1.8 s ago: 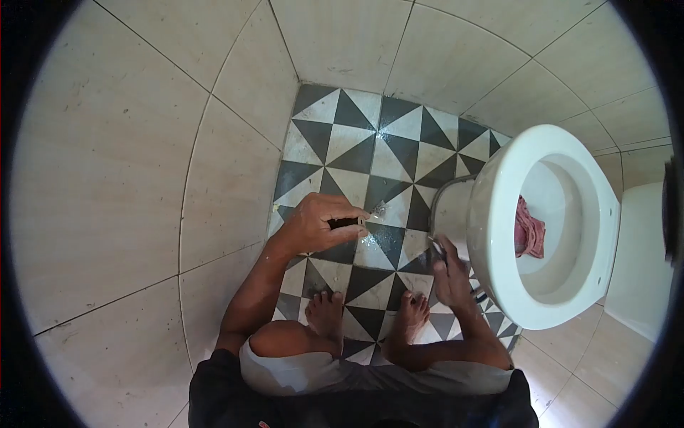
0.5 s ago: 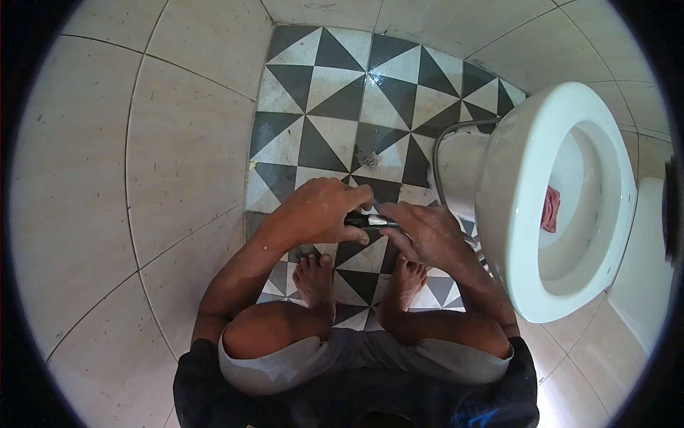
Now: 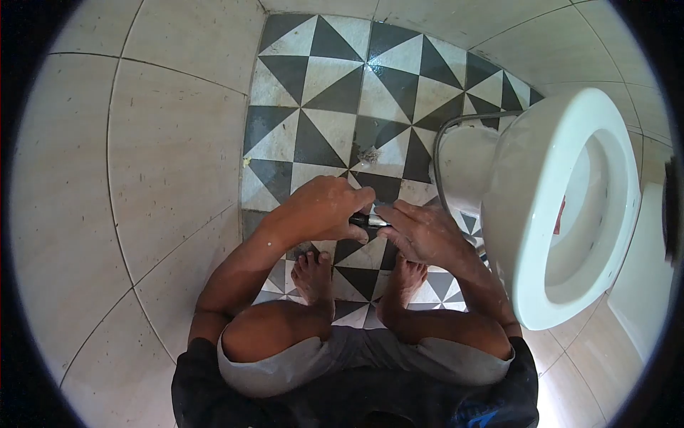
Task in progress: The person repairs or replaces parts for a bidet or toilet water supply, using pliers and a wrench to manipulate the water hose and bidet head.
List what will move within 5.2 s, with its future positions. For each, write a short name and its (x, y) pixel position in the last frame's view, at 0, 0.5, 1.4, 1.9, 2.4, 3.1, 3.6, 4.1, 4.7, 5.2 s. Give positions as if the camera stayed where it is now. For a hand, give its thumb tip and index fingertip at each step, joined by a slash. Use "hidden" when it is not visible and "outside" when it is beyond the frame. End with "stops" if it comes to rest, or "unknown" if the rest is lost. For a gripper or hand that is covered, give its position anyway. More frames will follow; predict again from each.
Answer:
black bidet sprayer: (358, 219) (357, 218) (363, 217) (362, 212) (364, 212) (365, 212) (365, 213) (361, 203) (333, 194) (355, 201)
flexible metal hose: (436, 158) (430, 156) (430, 155) (428, 153) (428, 153) (428, 151) (428, 152) (425, 148) (427, 143) (427, 134)
left hand: (362, 239)/(357, 208) (364, 242)/(358, 210) (368, 237)/(365, 203) (370, 232)/(366, 198) (369, 231)/(369, 197) (369, 232)/(368, 200) (371, 236)/(367, 203) (373, 228)/(366, 195) (351, 172)/(366, 177) (377, 214)/(385, 187)
right hand: (387, 237)/(387, 216) (383, 238)/(384, 213) (386, 233)/(389, 212) (385, 228)/(390, 210) (388, 223)/(391, 207) (388, 230)/(385, 207) (389, 226)/(387, 206) (391, 220)/(393, 196) (404, 212)/(409, 190) (400, 213)/(406, 182)

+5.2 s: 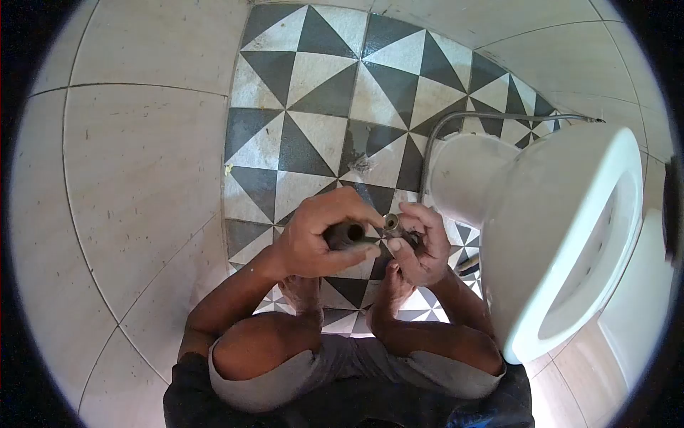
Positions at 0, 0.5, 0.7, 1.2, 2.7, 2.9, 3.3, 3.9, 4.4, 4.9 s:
black bidet sprayer: (342, 234) (360, 252) (350, 220) (347, 193) (324, 191) (324, 191) (332, 195) (337, 164) (345, 140) (359, 136)
flexible metal hose: (427, 153) (429, 152) (430, 149) (433, 148) (429, 153) (430, 153) (431, 152) (433, 141) (436, 135) (434, 129)
left hand: (367, 248)/(377, 220) (379, 254)/(385, 228) (367, 235)/(366, 196) (330, 197)/(341, 177) (321, 214)/(330, 171) (322, 217)/(328, 165) (323, 221)/(323, 170) (348, 189)/(342, 152) (347, 176)/(353, 141) (347, 165)/(366, 144)
right hand: (392, 242)/(401, 208) (391, 250)/(395, 224) (395, 241)/(402, 215) (402, 226)/(413, 201) (377, 244)/(384, 218) (379, 242)/(385, 217) (379, 238)/(385, 214) (376, 222)/(377, 206) (380, 208)/(372, 196) (387, 199)/(363, 198)

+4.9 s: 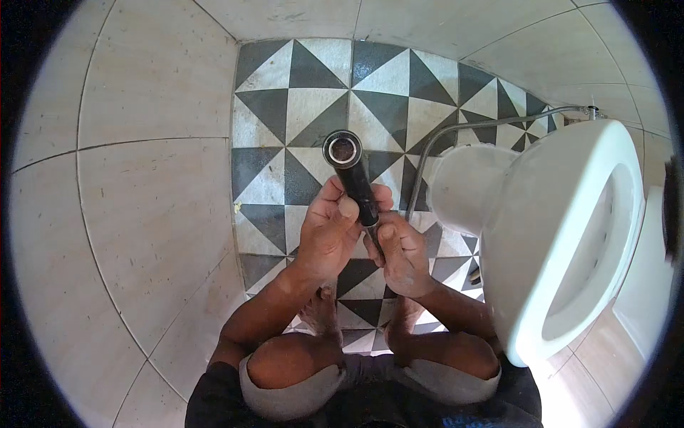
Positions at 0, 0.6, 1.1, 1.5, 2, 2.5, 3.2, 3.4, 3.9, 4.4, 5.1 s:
black bidet sprayer: (353, 174) (346, 149) (384, 144) (392, 147) (399, 163) (398, 169) (400, 167) (397, 170) (396, 171) (399, 170) (395, 164)
flexible metal hose: (423, 156) (424, 152) (430, 146) (437, 139) (459, 134) (465, 134) (456, 133) (461, 133) (462, 132) (462, 132) (442, 135)
left hand: (344, 204)/(361, 180) (359, 218)/(366, 183) (359, 214)/(383, 226) (350, 213)/(380, 224) (357, 223)/(377, 230) (357, 224)/(374, 229) (359, 224)/(372, 226) (358, 223)/(375, 223) (355, 220)/(372, 224) (358, 221)/(371, 228) (352, 217)/(366, 226)
right hand: (386, 228)/(365, 229) (394, 198)/(387, 179) (365, 195)/(349, 187) (389, 197)/(362, 178) (375, 211)/(361, 182) (386, 211)/(363, 180) (389, 211)/(371, 168) (381, 208)/(366, 175) (392, 206)/(359, 186) (375, 216)/(357, 187) (381, 211)/(354, 191)

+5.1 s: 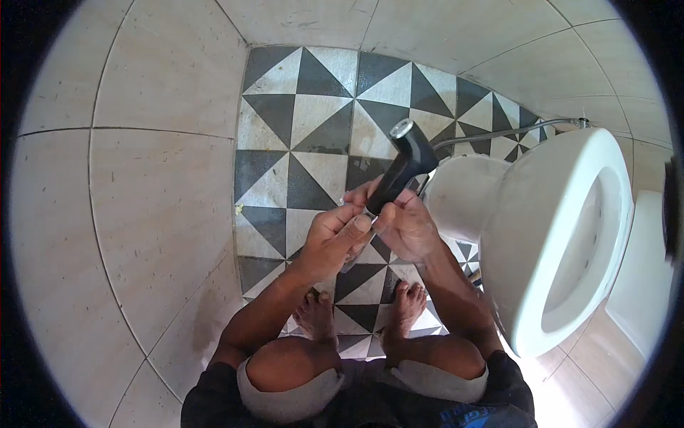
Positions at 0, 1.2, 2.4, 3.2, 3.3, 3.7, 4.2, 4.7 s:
black bidet sprayer: (402, 168) (378, 229) hidden hidden hidden hidden hidden hidden
flexible metal hose: (446, 142) (432, 153) hidden hidden hidden hidden hidden hidden
left hand: (361, 217)/(372, 227) (382, 307)/(383, 286) unknown
right hand: (389, 212)/(362, 193) (376, 283)/(360, 197) unknown

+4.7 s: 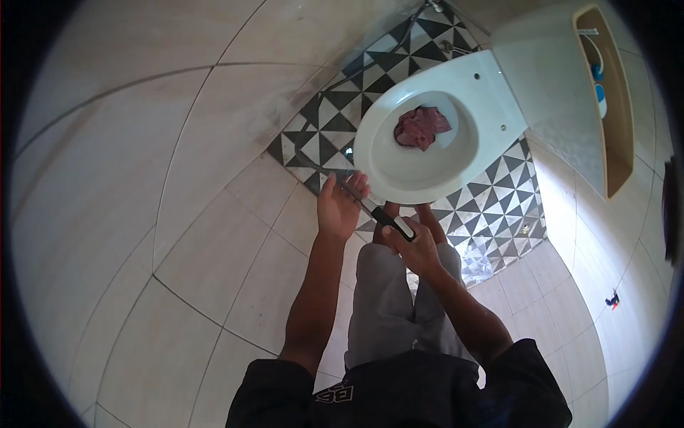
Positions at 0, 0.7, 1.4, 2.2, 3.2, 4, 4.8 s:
black bidet sprayer: (393, 224) (409, 238) (415, 228) (418, 229) (417, 238) (422, 235) (434, 238)
flexible metal hose: (298, 139) (304, 142) (311, 134) (316, 129) (320, 143) (322, 142) (329, 141)
left hand: (332, 175)/(340, 172) (338, 172)/(352, 188) (352, 182)/(373, 186) (372, 180)/(379, 172) (408, 190)/(391, 209) (389, 209)/(409, 203) (403, 207)/(405, 197)
right hand: (386, 230)/(390, 236) (409, 238)/(403, 243) (408, 236)/(412, 219) (407, 245)/(420, 219) (419, 255)/(422, 230) (419, 251)/(420, 224) (432, 251)/(434, 231)

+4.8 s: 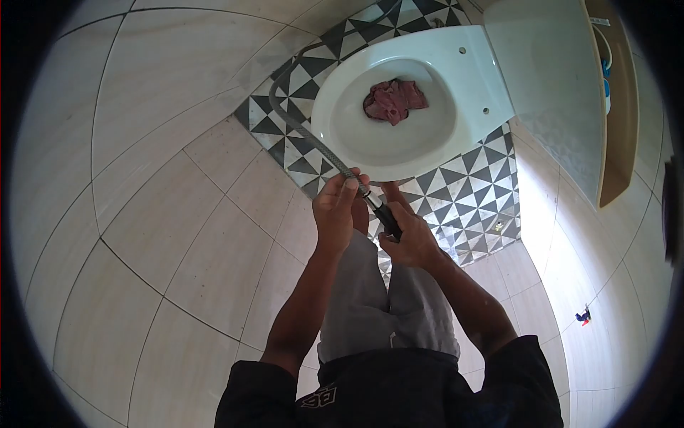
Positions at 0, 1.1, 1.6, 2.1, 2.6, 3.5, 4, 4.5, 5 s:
black bidet sprayer: (388, 220) (444, 196) (437, 137) (430, 132) (414, 123) (458, 160) (461, 150) (465, 158) (470, 150)
flexible metal hose: (274, 98) (328, 97) (349, 62) (369, 76) (363, 83) (372, 81) (373, 65) (397, 99) (376, 52)
metal wrench: (444, 26) (444, 26) (444, 26) (444, 26) (444, 26) (444, 26) (444, 26) (459, 32) (391, 18)
left hand: (351, 180)/(356, 170) (405, 152)/(400, 156) outside outside outside outside (422, 18)/(410, 18) (451, 30)/(454, 26) (381, 19)/(375, 17)
right hand: (383, 235)/(388, 213) (465, 185)/(452, 183) (460, 137)/(460, 137) (453, 132)/(449, 130) (435, 121)/(433, 122) (481, 163)/(474, 156) (483, 152)/(477, 146) (485, 158)/(478, 152) (488, 151)/(484, 147)

